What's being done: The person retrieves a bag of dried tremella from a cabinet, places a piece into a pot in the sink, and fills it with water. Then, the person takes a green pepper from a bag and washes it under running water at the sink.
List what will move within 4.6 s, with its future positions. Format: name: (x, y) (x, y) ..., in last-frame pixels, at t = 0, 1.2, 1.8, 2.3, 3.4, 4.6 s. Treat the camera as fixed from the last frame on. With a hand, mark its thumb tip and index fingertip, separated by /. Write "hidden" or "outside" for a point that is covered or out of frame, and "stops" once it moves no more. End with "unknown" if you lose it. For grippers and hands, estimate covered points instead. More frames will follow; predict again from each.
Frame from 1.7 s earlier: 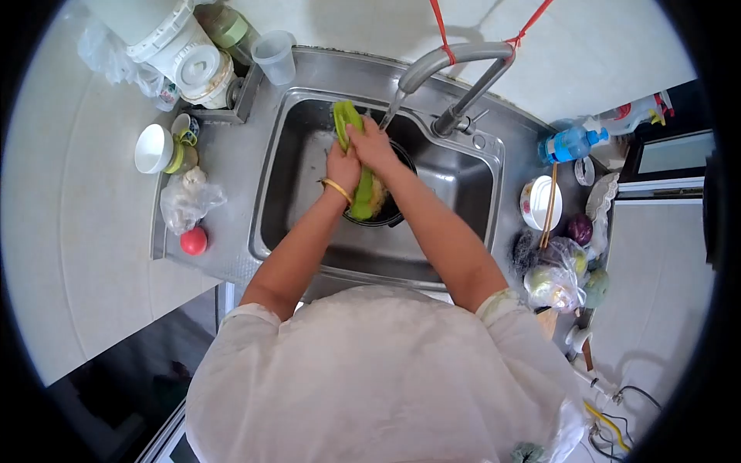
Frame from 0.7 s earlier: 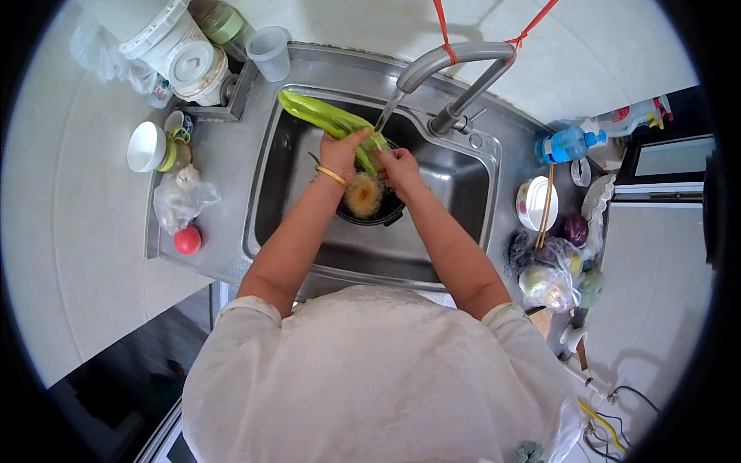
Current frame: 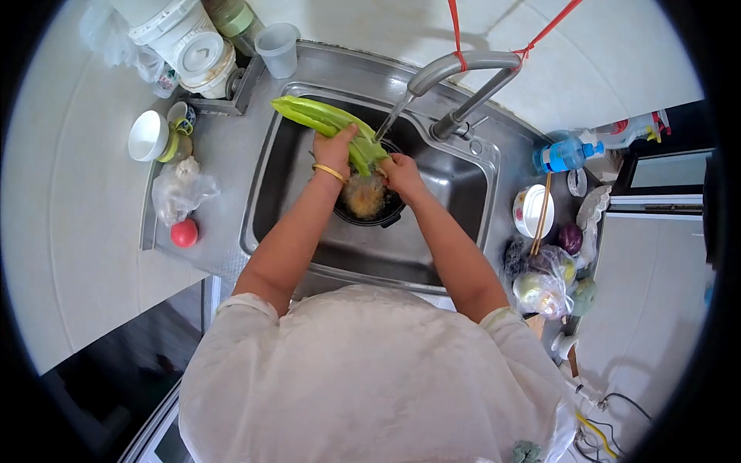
long light-green pepper: (332, 125) (325, 168) (308, 176) (355, 96) (391, 145) (370, 122)
left hand: (352, 124)/(339, 117) (338, 186)/(337, 178) (328, 179)/(342, 172) (206, 266)/(194, 264) (371, 93)/(383, 101) (356, 79)/(360, 95)
right hand: (378, 163)/(375, 165) (205, 278)/(205, 264) (327, 203)/(330, 179) (366, 125)/(367, 121) (408, 150)/(404, 157) (365, 145)/(385, 143)

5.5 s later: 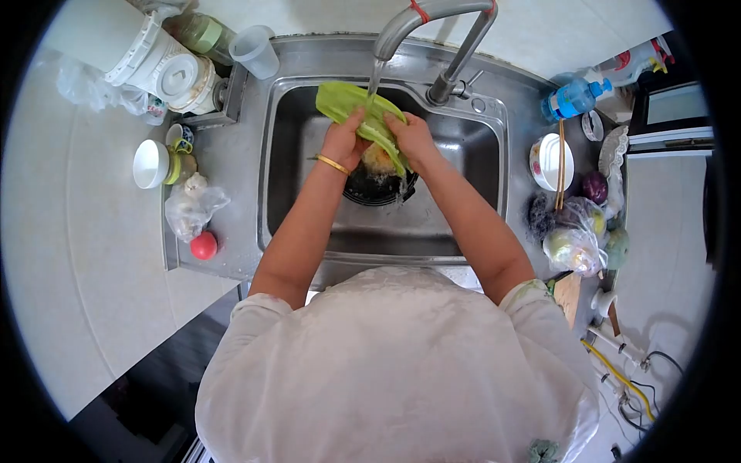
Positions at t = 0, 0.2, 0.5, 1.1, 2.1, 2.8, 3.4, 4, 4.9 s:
long light-green pepper: (364, 118) (353, 120) (367, 128) (354, 110) (362, 119) (357, 126) (376, 143) (367, 148) (358, 136)
left hand: (359, 109)/(363, 103) (354, 113)/(355, 108) (336, 98)/(349, 91) (355, 106)/(375, 100) (364, 115)/(372, 114) (358, 122)/(364, 119) (366, 107)/(373, 109) (353, 99)/(363, 105) (376, 146)/(375, 130)
right hand: (382, 116)/(382, 124) (368, 136)/(377, 127) (379, 136)/(376, 140) (372, 122)/(384, 111) (388, 118)/(389, 116) (363, 126)/(371, 120) (385, 127)/(387, 128) (367, 128)/(372, 130) (365, 131)/(370, 116)

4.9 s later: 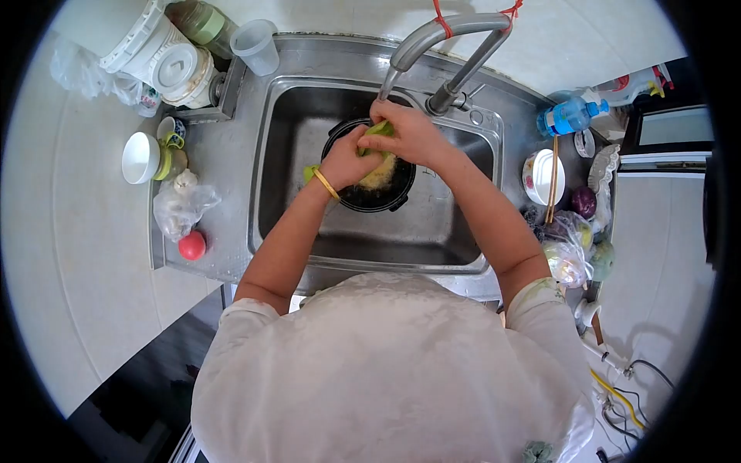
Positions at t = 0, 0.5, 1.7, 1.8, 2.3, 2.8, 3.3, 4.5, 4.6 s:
long light-green pepper: (361, 144) (359, 144) (343, 147) (346, 149) (358, 162) (338, 144) (290, 214) (363, 130) (353, 131)
left hand: (379, 155)/(377, 138) (384, 148)/(375, 120) (371, 125)/(375, 127) (376, 128)/(381, 127) (372, 143)/(375, 146) (333, 137)/(348, 144) (348, 162)/(346, 144) (347, 101)/(350, 108) (331, 101)/(337, 109)
right hand: (371, 139)/(376, 124) (371, 117)/(373, 123) (384, 91)/(383, 95) (374, 115)/(369, 104) (383, 121)/(383, 116) (205, 332)/(186, 322) (298, 172)/(277, 162) (368, 153)/(379, 129) (368, 149)/(378, 133)

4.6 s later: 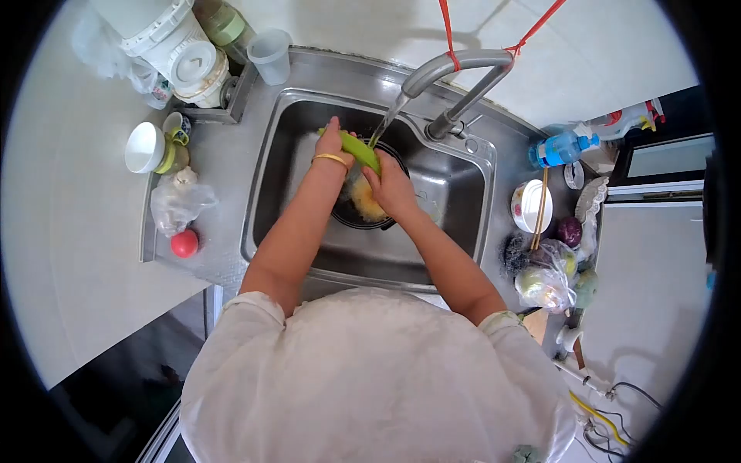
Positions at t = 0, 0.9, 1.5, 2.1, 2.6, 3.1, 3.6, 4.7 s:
long light-green pepper: (355, 148) (370, 140) (360, 134) (305, 178) (319, 157) (344, 187) (418, 220) (532, 356)
black pot with tremella: (367, 185) (367, 185) (367, 185) (367, 185) (366, 184) (394, 213) (442, 249) (483, 350)
left hand: (337, 118)/(342, 126) (378, 144)/(388, 141) (375, 143)/(371, 135) (316, 189)/(312, 185) (326, 166)/(329, 165) (352, 196)/(354, 192) (397, 229)/(403, 213) (528, 352)/(537, 343)
right hand: (368, 167)/(379, 152) (391, 155)/(380, 162) (446, 112)/(488, 111) (416, 170)/(445, 151) (385, 215)/(397, 215) (412, 246)/(423, 245) (440, 269)/(451, 256) (461, 418)/(462, 413)

